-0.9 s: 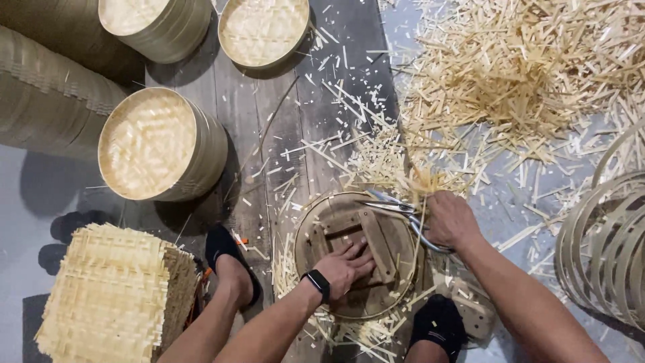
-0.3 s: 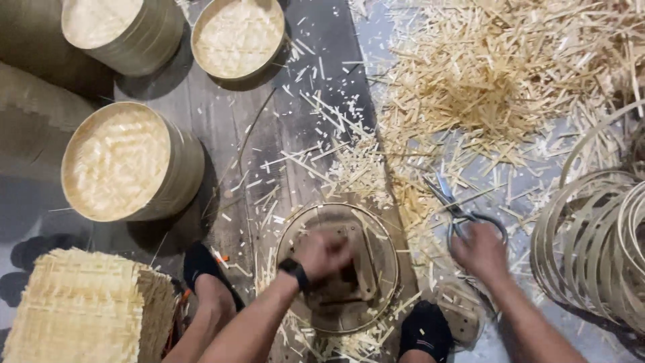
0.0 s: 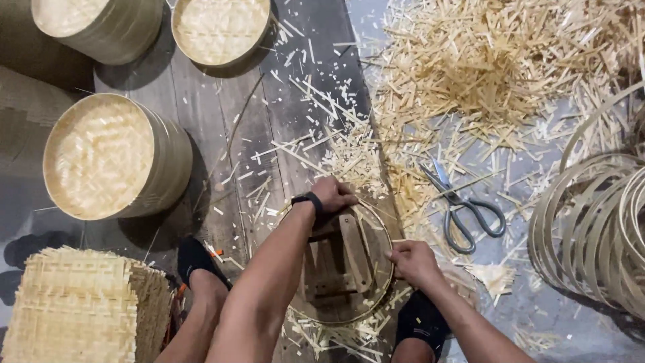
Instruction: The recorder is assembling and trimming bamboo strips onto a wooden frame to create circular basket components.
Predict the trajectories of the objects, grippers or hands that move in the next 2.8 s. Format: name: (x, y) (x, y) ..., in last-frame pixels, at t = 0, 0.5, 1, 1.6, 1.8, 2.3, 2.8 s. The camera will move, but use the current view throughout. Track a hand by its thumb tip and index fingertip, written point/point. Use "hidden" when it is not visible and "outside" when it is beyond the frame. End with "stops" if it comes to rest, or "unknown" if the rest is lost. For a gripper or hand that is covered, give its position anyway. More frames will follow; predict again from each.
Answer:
round wooden mold with square handle: (337, 258) (337, 258) (337, 258) (337, 258) (331, 235) (414, 266) hidden
round woven bamboo tray: (336, 259) (336, 257) (329, 260) (318, 270) (277, 307) (266, 239) (311, 255)
left hand: (353, 197)/(349, 197) (300, 202)/(291, 213) (299, 270)/(290, 269) (306, 291)/(299, 284) (296, 279)/(279, 264) (212, 214)/(224, 218) (277, 206)/(267, 194)
right hand: (387, 254)/(393, 257) (393, 273)/(395, 274) (395, 266)/(397, 270) (361, 261)/(375, 237) (332, 233)/(330, 218) (429, 273)/(411, 260) (402, 288)/(398, 286)

